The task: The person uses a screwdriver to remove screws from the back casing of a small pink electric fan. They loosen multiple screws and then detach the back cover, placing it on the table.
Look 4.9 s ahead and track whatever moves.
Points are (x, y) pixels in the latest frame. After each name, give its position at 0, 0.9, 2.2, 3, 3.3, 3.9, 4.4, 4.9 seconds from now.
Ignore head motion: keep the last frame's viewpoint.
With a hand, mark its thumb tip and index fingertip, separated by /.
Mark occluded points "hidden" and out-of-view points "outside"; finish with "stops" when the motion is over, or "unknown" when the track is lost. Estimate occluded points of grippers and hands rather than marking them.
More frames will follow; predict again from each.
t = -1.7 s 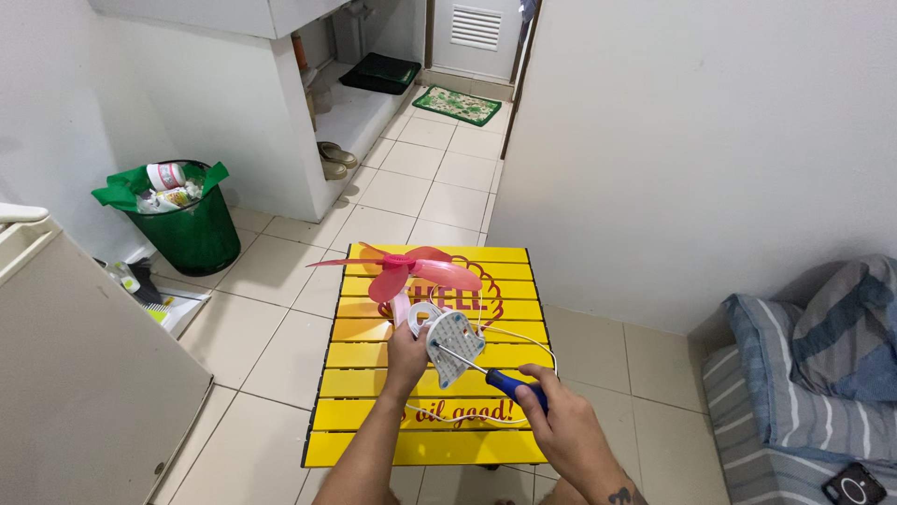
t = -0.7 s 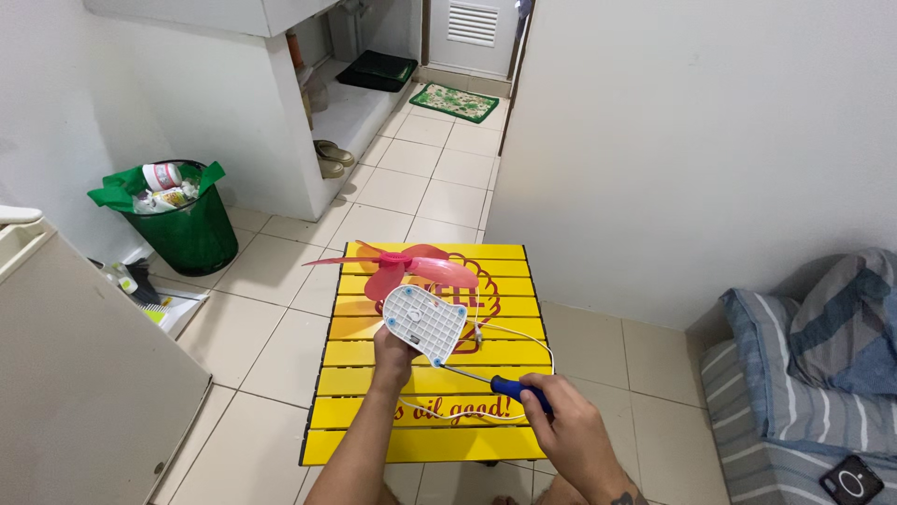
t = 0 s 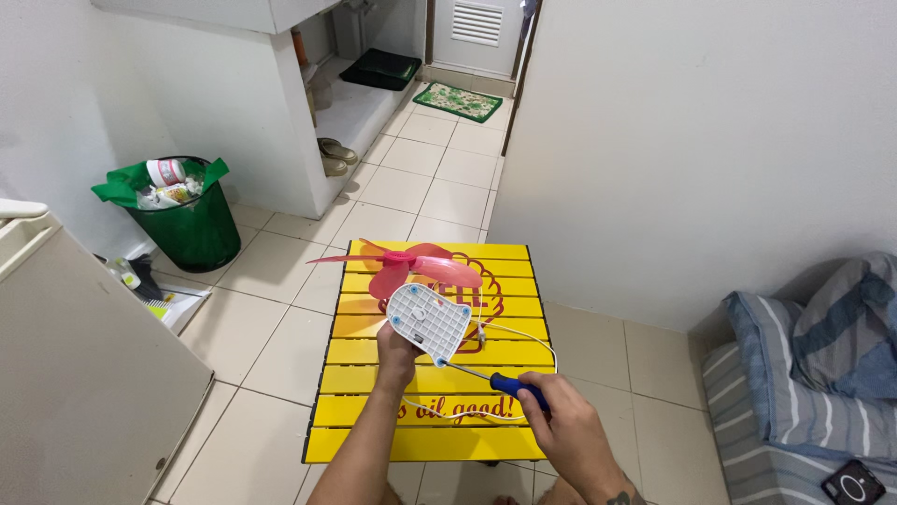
right hand: (522, 396)/(525, 381) (519, 414)/(519, 371) (513, 394)/(528, 368) (521, 411)/(523, 370) (518, 412)/(528, 365) (518, 415)/(524, 377) (515, 402)/(524, 373) (518, 400)/(530, 381)

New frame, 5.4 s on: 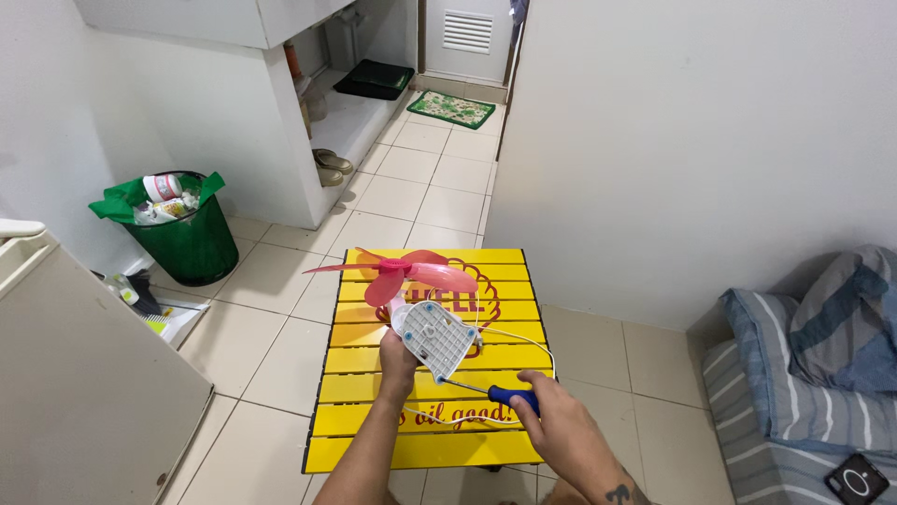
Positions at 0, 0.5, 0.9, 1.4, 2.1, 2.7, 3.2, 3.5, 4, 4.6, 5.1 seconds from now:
blue-handled screwdriver: (498, 394) (496, 398) (496, 396) (497, 391) (524, 360) (525, 357) (520, 356) (523, 354) stops
right hand: (514, 400)/(525, 374) (506, 414)/(519, 379) (511, 409)/(523, 394) (517, 401)/(522, 384) (543, 377)/(548, 357) (542, 374)/(550, 357) (538, 387)/(541, 349) (541, 363)/(549, 346) (542, 358)/(552, 342) (537, 369)/(552, 331) (539, 375)/(550, 333)

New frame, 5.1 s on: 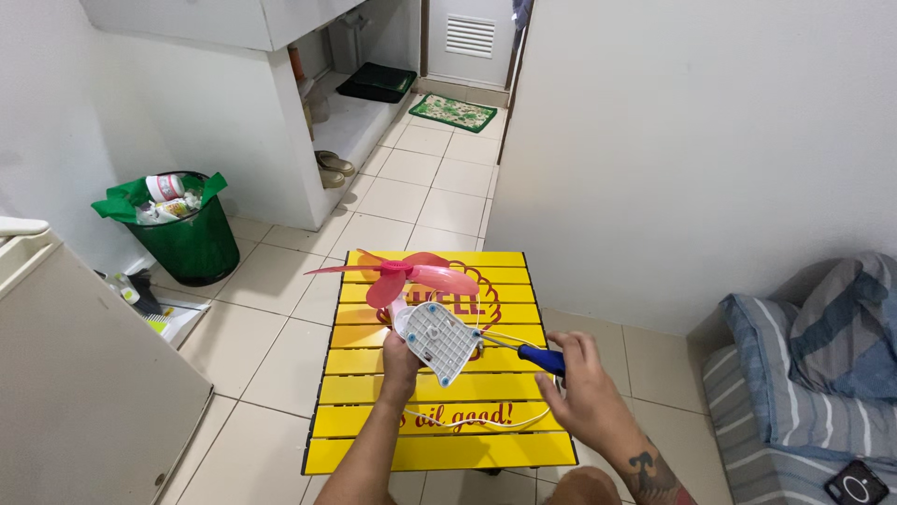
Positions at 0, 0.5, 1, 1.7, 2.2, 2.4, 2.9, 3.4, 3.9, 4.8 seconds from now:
blue-handled screwdriver: (527, 352) (530, 350) (528, 350) (526, 350) (527, 350) (525, 350) (525, 356) (528, 358) (510, 361) (478, 368)
left hand: (423, 325)/(427, 322) (423, 325)/(427, 323) (423, 327)/(427, 323) (422, 326)/(426, 323) (422, 326)/(427, 326) (423, 326)/(426, 325) (422, 327)/(427, 324) (416, 326)/(429, 321) (423, 329)/(436, 323) (445, 339)/(449, 329)
right hand: (540, 377)/(551, 334) (544, 368)/(557, 336) (540, 374)/(553, 331) (544, 361)/(557, 340) (542, 360)/(558, 342) (543, 372)/(552, 336) (539, 373)/(549, 339) (542, 371)/(552, 356) (532, 377)/(541, 361) (485, 391)/(490, 366)

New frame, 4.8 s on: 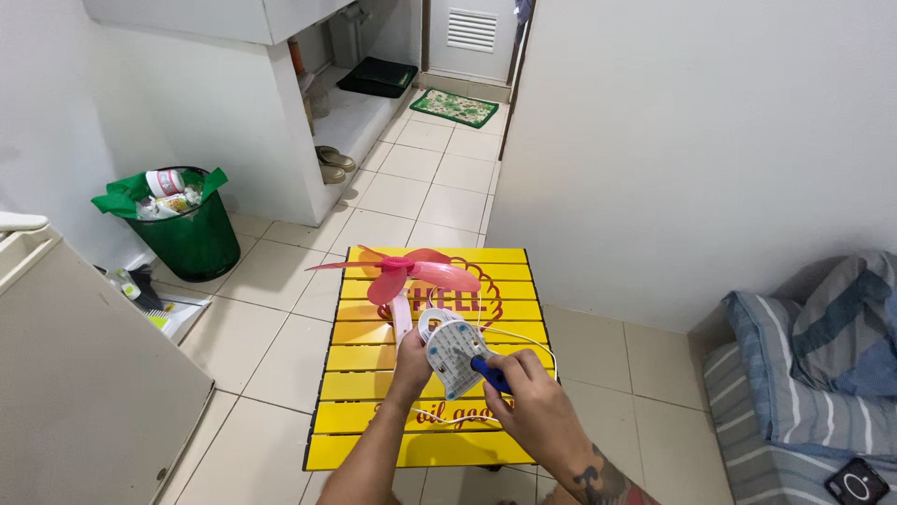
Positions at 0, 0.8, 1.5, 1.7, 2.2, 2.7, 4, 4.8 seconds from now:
left hand: (446, 336)/(451, 325) (427, 320)/(428, 317) stops
right hand: (487, 388)/(492, 364) (493, 392)/(506, 383) (488, 399)/(501, 385) (488, 403)/(500, 389) stops

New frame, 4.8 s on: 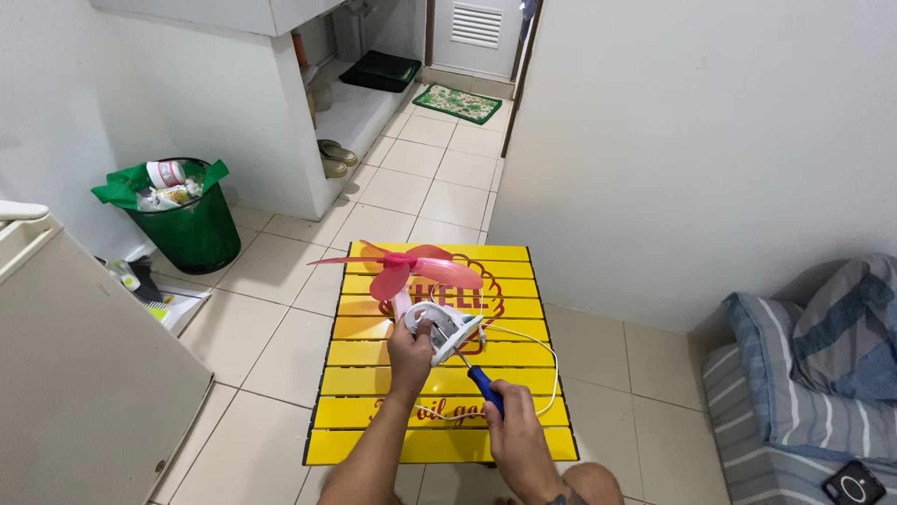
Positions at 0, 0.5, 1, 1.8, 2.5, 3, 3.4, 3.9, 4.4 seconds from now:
right hand: (488, 405)/(496, 387) (488, 404)/(499, 390) (486, 404)/(496, 389) (496, 397)/(508, 371) (503, 376)/(511, 367) (508, 379)/(517, 367) (507, 386)/(516, 376) (505, 377)/(513, 370) (490, 396)/(507, 378)

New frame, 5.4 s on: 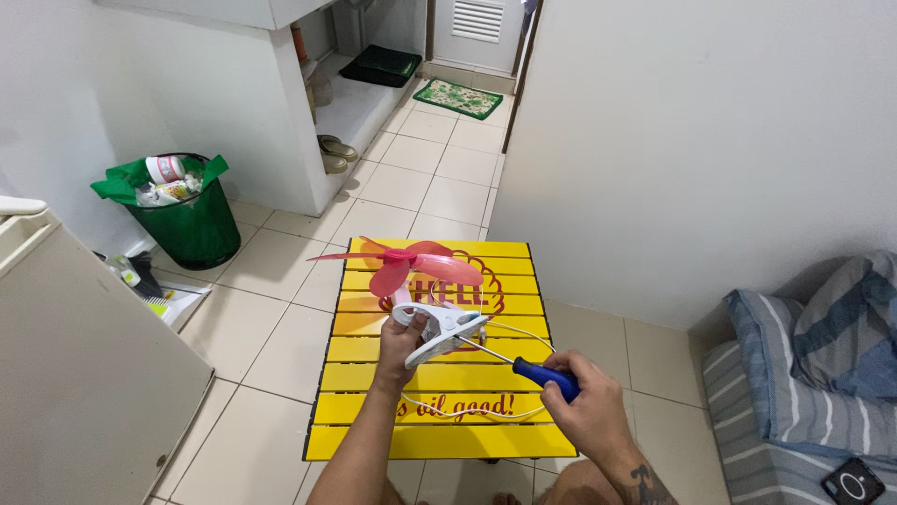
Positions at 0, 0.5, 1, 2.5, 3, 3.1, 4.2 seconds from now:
blue-handled screwdriver: (521, 366) (523, 359) (528, 349) (525, 329) (524, 332) (522, 334) (524, 341)
left hand: (423, 312)/(428, 311) (428, 320)/(433, 315) (435, 325)/(437, 319) (444, 332)/(447, 324) stops
right hand: (549, 385)/(550, 362) (553, 378)/(554, 358) (559, 366)/(553, 338) (539, 319)/(546, 294) (540, 327)/(546, 297) (542, 343)/(534, 293) (536, 343)/(539, 326)

